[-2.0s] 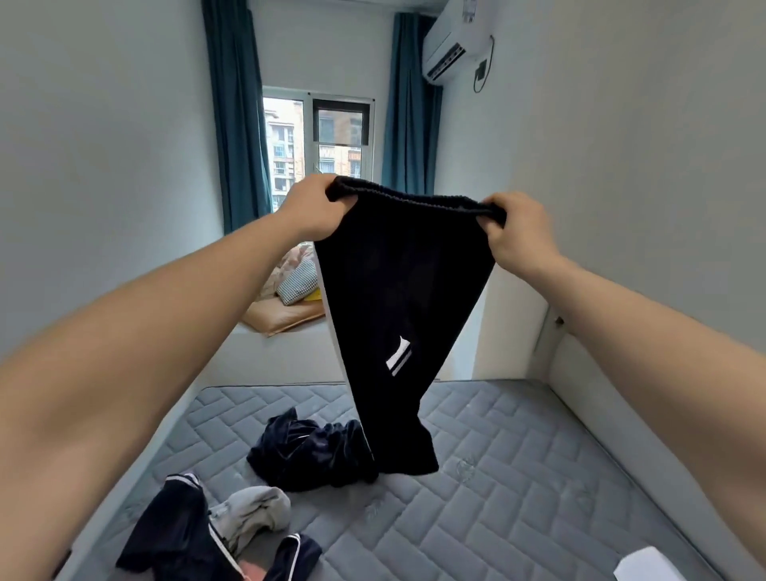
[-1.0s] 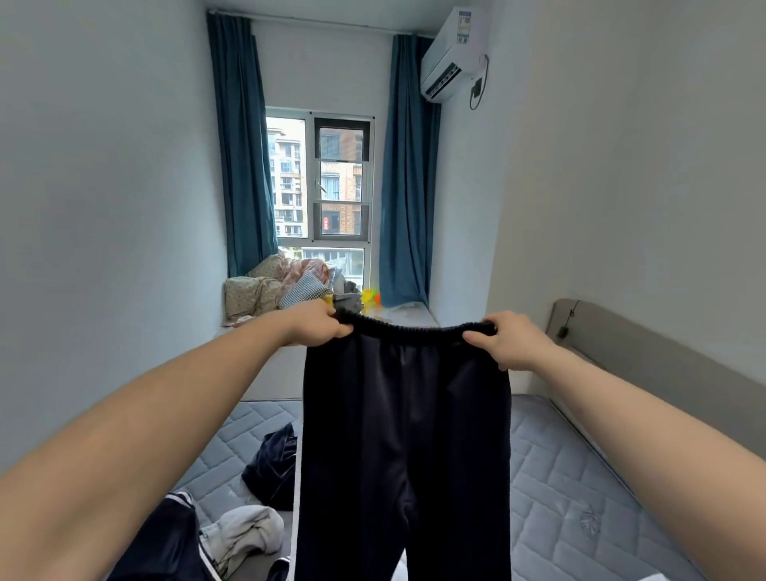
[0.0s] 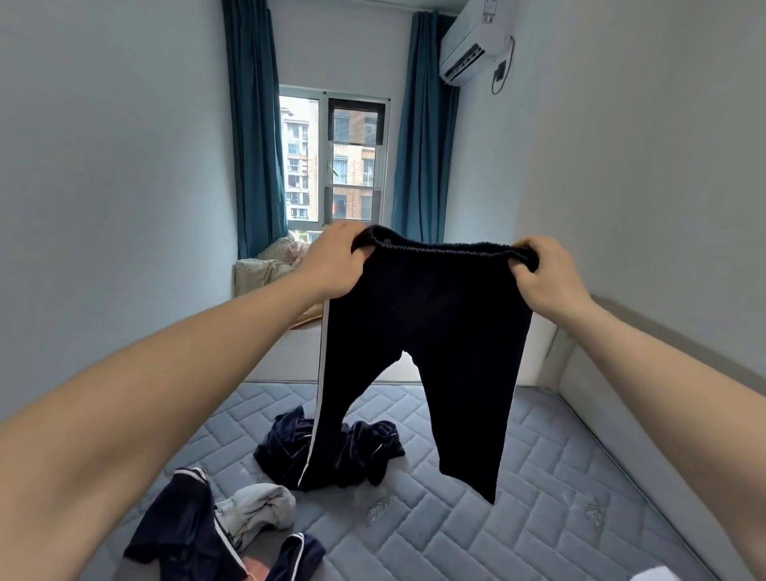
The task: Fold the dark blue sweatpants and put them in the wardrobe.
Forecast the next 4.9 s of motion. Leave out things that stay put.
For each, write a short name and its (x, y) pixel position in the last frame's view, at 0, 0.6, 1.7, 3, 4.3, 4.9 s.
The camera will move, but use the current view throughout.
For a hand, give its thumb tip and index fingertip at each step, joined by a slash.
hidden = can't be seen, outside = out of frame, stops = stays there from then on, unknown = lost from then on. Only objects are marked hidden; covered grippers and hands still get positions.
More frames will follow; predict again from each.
dark blue sweatpants with white side stripes: (419, 335) outside outside outside outside outside
left hand: (369, 241)/(367, 248) outside outside outside outside outside
right hand: (515, 260)/(511, 254) outside outside outside outside outside

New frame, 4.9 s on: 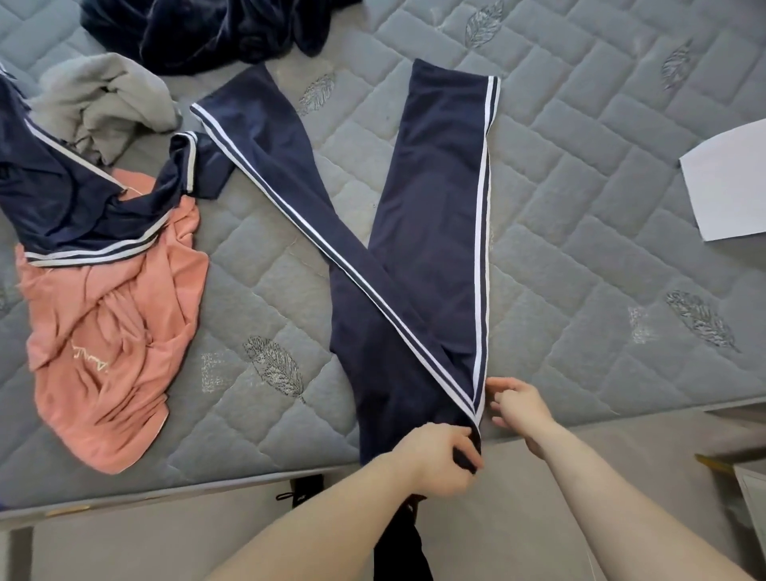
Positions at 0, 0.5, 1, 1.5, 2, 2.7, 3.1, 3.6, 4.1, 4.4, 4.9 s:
dark blue sweatpants with white side stripes: (407, 294) (402, 272) (396, 250) (412, 259) (401, 244) (409, 224) (409, 233) (412, 223) (417, 238) (416, 234) (427, 227)
left hand: (467, 472)/(486, 461) (295, 327)/(297, 305) (310, 306)/(288, 246) (303, 257)/(288, 217) (347, 235)/(273, 182) (352, 227)/(271, 178) (352, 227)/(271, 179) (353, 227)/(273, 178) (353, 225)/(273, 180) (354, 226)/(272, 178) (354, 216)/(271, 180)
right hand: (501, 400)/(484, 383) (359, 314)/(373, 291) (368, 253)/(379, 272) (468, 268)/(467, 274) (363, 201)/(367, 173) (472, 117)/(465, 126) (431, 159)/(433, 128) (492, 49)/(487, 69) (448, 155)/(472, 155) (446, 177)/(455, 185) (476, 147)/(486, 145)

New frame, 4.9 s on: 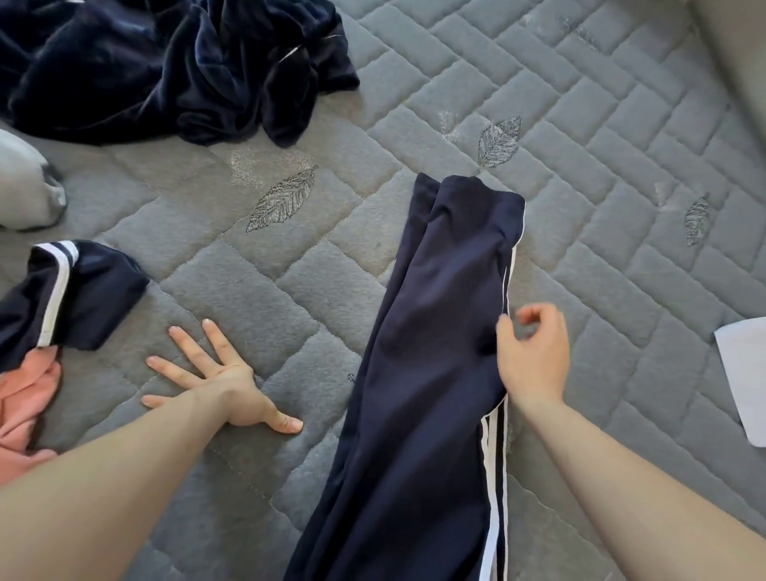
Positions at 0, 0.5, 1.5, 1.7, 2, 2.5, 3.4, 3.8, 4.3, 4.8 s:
dark blue sweatpants with white side stripes: (425, 419) (424, 418) (424, 396) (415, 386) (415, 389) (414, 388) (391, 405) (386, 440) (403, 521) (399, 553)
right hand: (501, 316)/(515, 317) (418, 252)/(425, 258) (438, 235)/(440, 237) (429, 214)/(424, 205) (458, 198)/(477, 185) (428, 246)/(422, 226) (435, 331)/(465, 309) (421, 464)/(434, 480) outside/(445, 576) outside

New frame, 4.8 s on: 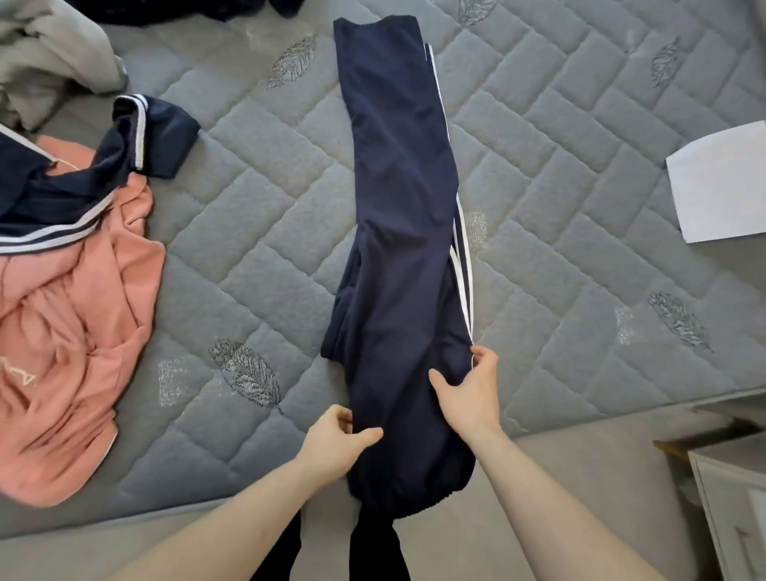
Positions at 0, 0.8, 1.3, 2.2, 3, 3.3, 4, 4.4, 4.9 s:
dark blue sweatpants with white side stripes: (401, 294) (396, 303) (406, 307) (400, 239) (363, 433) (373, 455) (374, 318) (374, 317) (386, 320)
left hand: (381, 433)/(357, 421) (360, 513)/(360, 510) (366, 459)/(339, 417) (361, 321)/(320, 317) outside outside/(257, 504) (337, 281)/(310, 274) (390, 262)/(372, 199) (377, 288)/(350, 272)
right hand: (432, 370)/(467, 354) (434, 503)/(435, 499) (456, 453)/(471, 419) (427, 314)/(465, 308) outside outside/(452, 539) (443, 254)/(443, 265) (413, 396)/(433, 416) (443, 366)/(455, 359)

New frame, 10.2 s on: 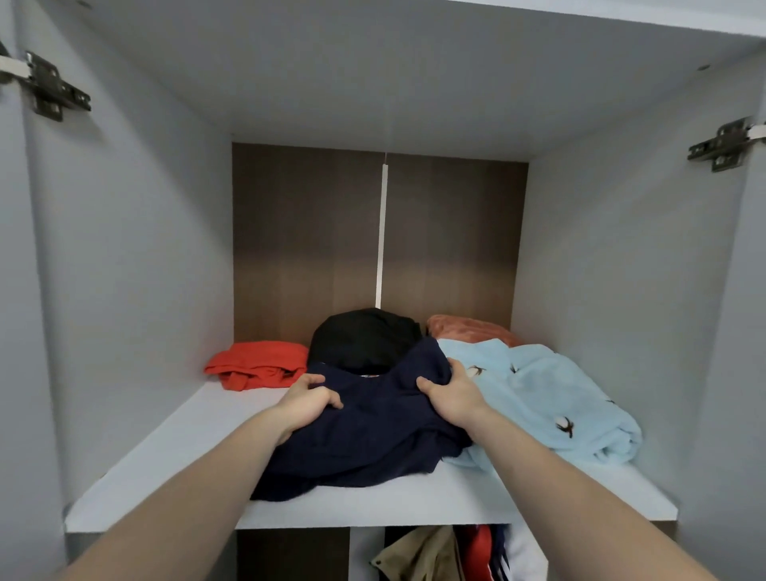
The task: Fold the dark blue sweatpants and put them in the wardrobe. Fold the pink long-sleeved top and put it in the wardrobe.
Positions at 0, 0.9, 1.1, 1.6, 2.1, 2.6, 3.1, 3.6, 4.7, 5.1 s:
dark blue sweatpants with white side stripes: (371, 425) (366, 408) (365, 404) (354, 409) (363, 404) (363, 404) (363, 404) hidden hidden hidden
left hand: (340, 405)/(327, 384) (405, 434)/(390, 393) (402, 427)/(387, 390) (428, 431)/(423, 384) (425, 425)/(418, 381) (427, 430)/(416, 386) outside unknown
right hand: (417, 377)/(442, 360) (437, 398)/(445, 367) (445, 403)/(454, 380) (449, 405)/(453, 387) (448, 409)/(447, 391) (462, 470)/(464, 416) outside unknown

